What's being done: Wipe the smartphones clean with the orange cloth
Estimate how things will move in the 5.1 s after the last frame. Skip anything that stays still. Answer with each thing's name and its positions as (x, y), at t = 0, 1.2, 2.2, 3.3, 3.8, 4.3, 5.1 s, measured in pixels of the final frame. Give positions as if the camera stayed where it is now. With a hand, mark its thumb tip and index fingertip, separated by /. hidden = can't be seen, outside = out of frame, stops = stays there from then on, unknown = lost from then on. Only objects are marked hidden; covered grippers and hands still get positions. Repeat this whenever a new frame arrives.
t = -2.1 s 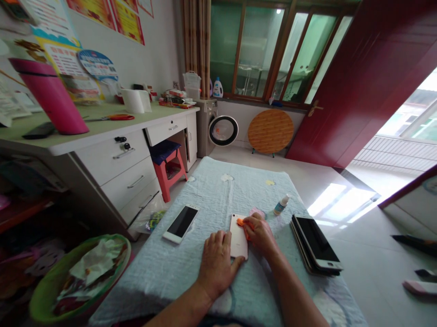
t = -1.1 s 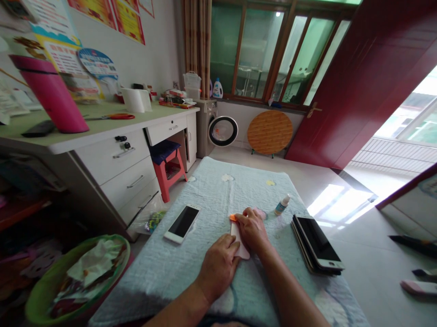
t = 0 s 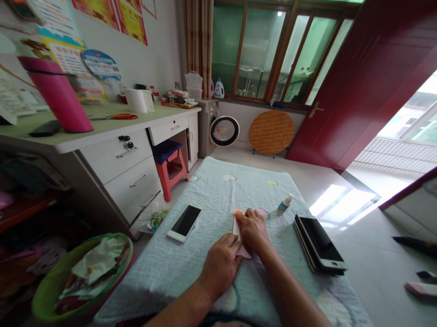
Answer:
orange cloth: (238, 213) (238, 216) (233, 219) (248, 216) (237, 214) (251, 217) (255, 245)
right hand: (239, 218)/(235, 218) (239, 222)/(236, 222) (235, 224)/(229, 223) (249, 214)/(245, 217) (240, 213)/(234, 214) (252, 216)/(247, 216) (256, 241)/(249, 243)

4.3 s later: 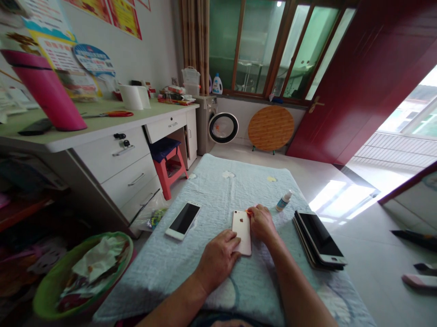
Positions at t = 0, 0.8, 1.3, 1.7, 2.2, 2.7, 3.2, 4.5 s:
orange cloth: (250, 213) (254, 241) (256, 261) (255, 241) (258, 237) (256, 232) (255, 237) (250, 248)
right hand: (251, 213)/(246, 213) (256, 238)/(249, 240) (259, 256)/(250, 258) (255, 235)/(248, 237) (257, 218)/(249, 215) (256, 214)/(253, 207) (257, 228)/(250, 220) (253, 242)/(242, 239)

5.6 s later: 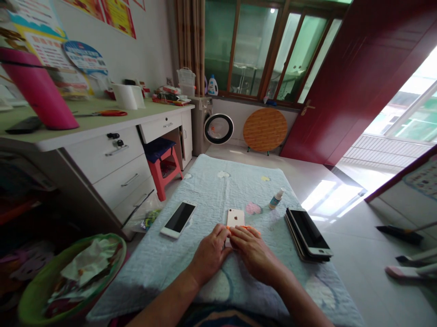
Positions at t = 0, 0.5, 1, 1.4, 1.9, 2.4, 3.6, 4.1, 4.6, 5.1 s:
orange cloth: (243, 231) (238, 223) (230, 212) (227, 216) (233, 207) (243, 221) (243, 226) (247, 215) (241, 204) (238, 202)
right hand: (236, 246)/(223, 238) (244, 235)/(235, 225) (232, 223)/(226, 216) (232, 228)/(224, 220) (236, 210)/(230, 212) (242, 211)/(236, 207) (237, 205)/(234, 206) (255, 195)/(253, 195) (240, 206)/(236, 207) (232, 206)/(227, 206)

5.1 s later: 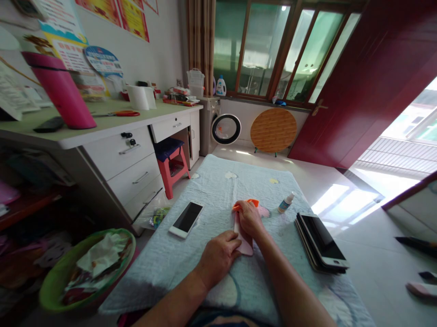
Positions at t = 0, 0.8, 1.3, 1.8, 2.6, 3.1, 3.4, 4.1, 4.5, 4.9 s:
orange cloth: (246, 204) (250, 207) (241, 207) (246, 223) (244, 219) (245, 219) (242, 216) (237, 212) (235, 218) (235, 228)
left hand: (240, 251)/(245, 246) (240, 251)/(245, 246) (240, 251)/(245, 247) (239, 251)/(245, 245) (239, 252)/(245, 245) (239, 252)/(245, 245) (238, 252)/(244, 245) (240, 251)/(243, 251) (241, 249)/(241, 255) (243, 250)/(246, 251)
right hand: (240, 208)/(235, 208) (247, 212)/(242, 213) (240, 209)/(234, 210) (247, 211)/(247, 208) (245, 217)/(243, 222) (245, 218)/(246, 215) (244, 216)/(242, 217) (242, 212)/(235, 212) (237, 218)/(232, 223) (238, 226)/(231, 230)

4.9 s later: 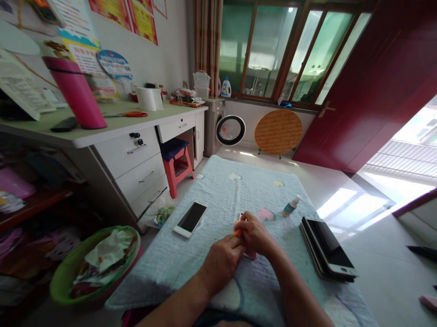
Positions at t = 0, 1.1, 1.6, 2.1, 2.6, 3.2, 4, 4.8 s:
orange cloth: (238, 230) (237, 229) (238, 216) (236, 233) (237, 217) (244, 238) (245, 246) (251, 223)
left hand: (247, 252)/(250, 254) (246, 253)/(248, 255) (242, 253)/(241, 260) (242, 253)/(244, 256) (243, 253)/(241, 259) (240, 254)/(241, 261) (243, 253)/(242, 260) (243, 238)/(249, 238)
right hand: (242, 228)/(235, 232) (238, 230)/(233, 234) (239, 213)/(236, 220) (234, 234)/(233, 241) (239, 214)/(236, 220) (249, 235)/(245, 238) (249, 247)/(243, 251) (253, 226)/(247, 225)

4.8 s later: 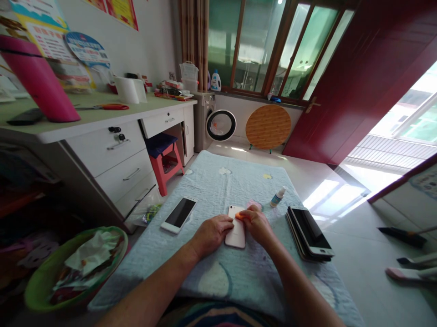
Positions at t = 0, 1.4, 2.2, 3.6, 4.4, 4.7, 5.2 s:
orange cloth: (240, 216) hidden (241, 253) (242, 250) (241, 255) (241, 256) hidden
left hand: (232, 230)/(238, 230) (223, 223)/(234, 214) (231, 234)/(236, 226) unknown
right hand: (242, 218)/(236, 218) (225, 229)/(222, 233) (240, 251)/(238, 254) (243, 249)/(240, 249) (227, 242)/(224, 242) (241, 247)/(239, 246) (230, 244)/(226, 242)

